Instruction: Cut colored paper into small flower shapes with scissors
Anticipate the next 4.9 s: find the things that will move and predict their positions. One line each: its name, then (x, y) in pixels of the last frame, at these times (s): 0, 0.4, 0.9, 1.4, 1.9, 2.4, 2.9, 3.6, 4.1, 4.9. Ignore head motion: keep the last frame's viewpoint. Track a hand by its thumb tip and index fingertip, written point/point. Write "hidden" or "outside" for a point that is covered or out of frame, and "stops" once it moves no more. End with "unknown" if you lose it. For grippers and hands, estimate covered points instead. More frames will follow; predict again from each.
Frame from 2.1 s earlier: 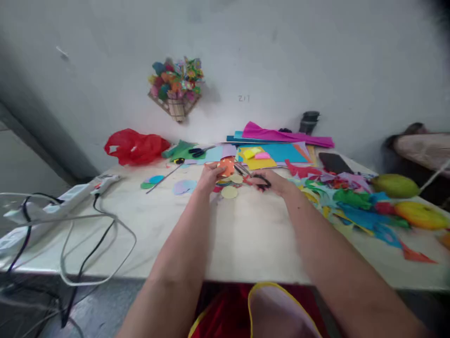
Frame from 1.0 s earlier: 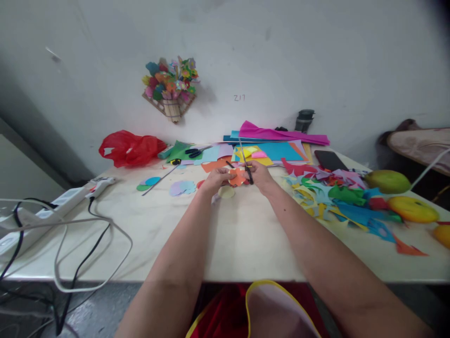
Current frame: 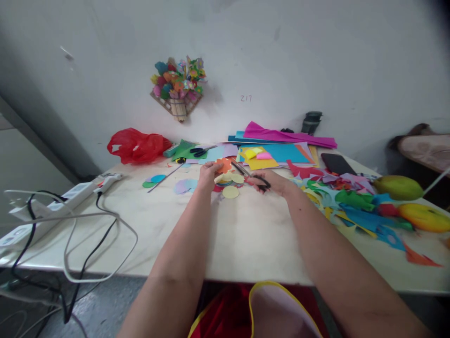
left hand: (224, 164)/(218, 167) (225, 167)/(220, 168) (229, 170)/(224, 171) (232, 171)/(224, 173) (232, 172)/(223, 174) (232, 172)/(225, 173) (231, 172)/(225, 174) (230, 171)/(226, 171) (229, 171)/(226, 172) (224, 165)/(219, 166)
right hand: (246, 182)/(253, 184) (248, 190)/(250, 190) (246, 194)/(248, 192) (245, 195)/(248, 193) (245, 194)/(247, 193) (245, 194)/(246, 193) (245, 195)/(246, 192) (243, 194)/(246, 192) (243, 194)/(245, 191) (247, 178)/(248, 176)

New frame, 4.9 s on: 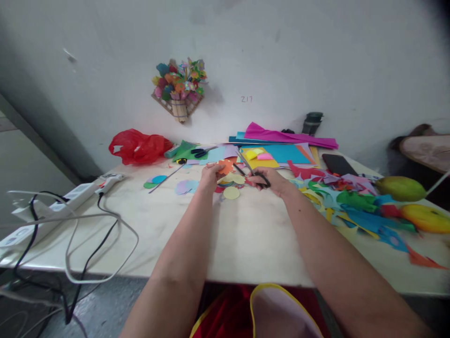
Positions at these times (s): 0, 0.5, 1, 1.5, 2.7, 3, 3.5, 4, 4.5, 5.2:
orange paper flower cutout: (225, 167) (234, 169) (234, 169) (234, 169) (230, 167) stops
left hand: (224, 166)/(220, 167) (235, 166)/(228, 170) stops
right hand: (247, 179)/(249, 177) (239, 175)/(245, 168) (237, 174)/(245, 167) (237, 174)/(244, 168) (246, 172)/(248, 174) (242, 180)/(248, 185) stops

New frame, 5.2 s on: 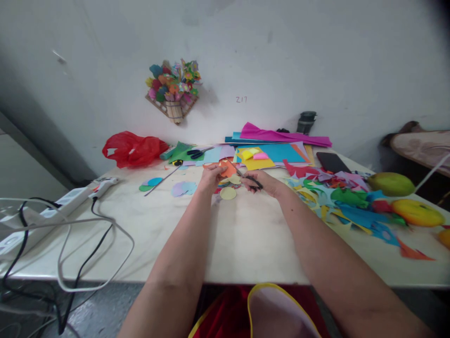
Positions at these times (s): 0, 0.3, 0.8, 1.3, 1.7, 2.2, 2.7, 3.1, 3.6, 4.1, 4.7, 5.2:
black-handled scissors: (246, 178) (246, 178) (246, 178) (246, 177) (246, 177) (248, 169) (246, 168) (249, 167) (245, 168) (246, 178) (245, 182) (243, 183)
orange paper flower cutout: (227, 169) (227, 169) (227, 169) (227, 169) (227, 169) (230, 170) (237, 180) (237, 178) (230, 171) (219, 165) (224, 168) (226, 171)
left hand: (229, 167)/(221, 169) (228, 167)/(219, 170) (228, 167)/(220, 169) (228, 166)/(220, 169) (228, 166)/(219, 169) (230, 168)/(222, 171) (237, 178)/(232, 179) (237, 177)/(233, 177) (233, 171)/(228, 171) (220, 165)/(216, 164) (225, 168)/(222, 168) (227, 170)/(224, 169)
right hand: (239, 181)/(245, 185) (239, 183)/(245, 184) (241, 185)/(242, 183) (239, 185)/(241, 181) (239, 183)/(242, 184) (240, 178)/(244, 171) (238, 176)/(243, 169) (240, 173)/(243, 168) (236, 175)/(240, 170) (244, 186)/(246, 187) (239, 192)/(243, 190) (238, 192)/(242, 191)

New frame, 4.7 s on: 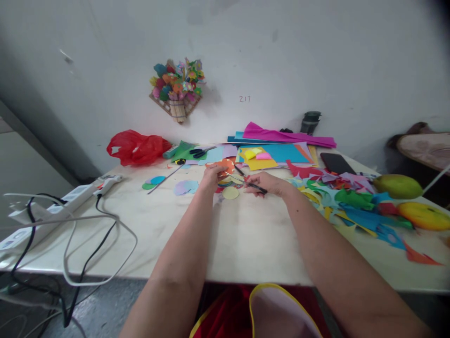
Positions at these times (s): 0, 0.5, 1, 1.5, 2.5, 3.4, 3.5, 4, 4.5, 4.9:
right hand: (242, 192)/(245, 190) (240, 191)/(244, 190) (240, 191)/(243, 190) (239, 190)/(242, 190) (238, 189)/(241, 190) (238, 190)/(242, 190) (238, 190)/(242, 189) (242, 194)/(246, 192) (242, 186)/(247, 184) (239, 181)/(244, 184)

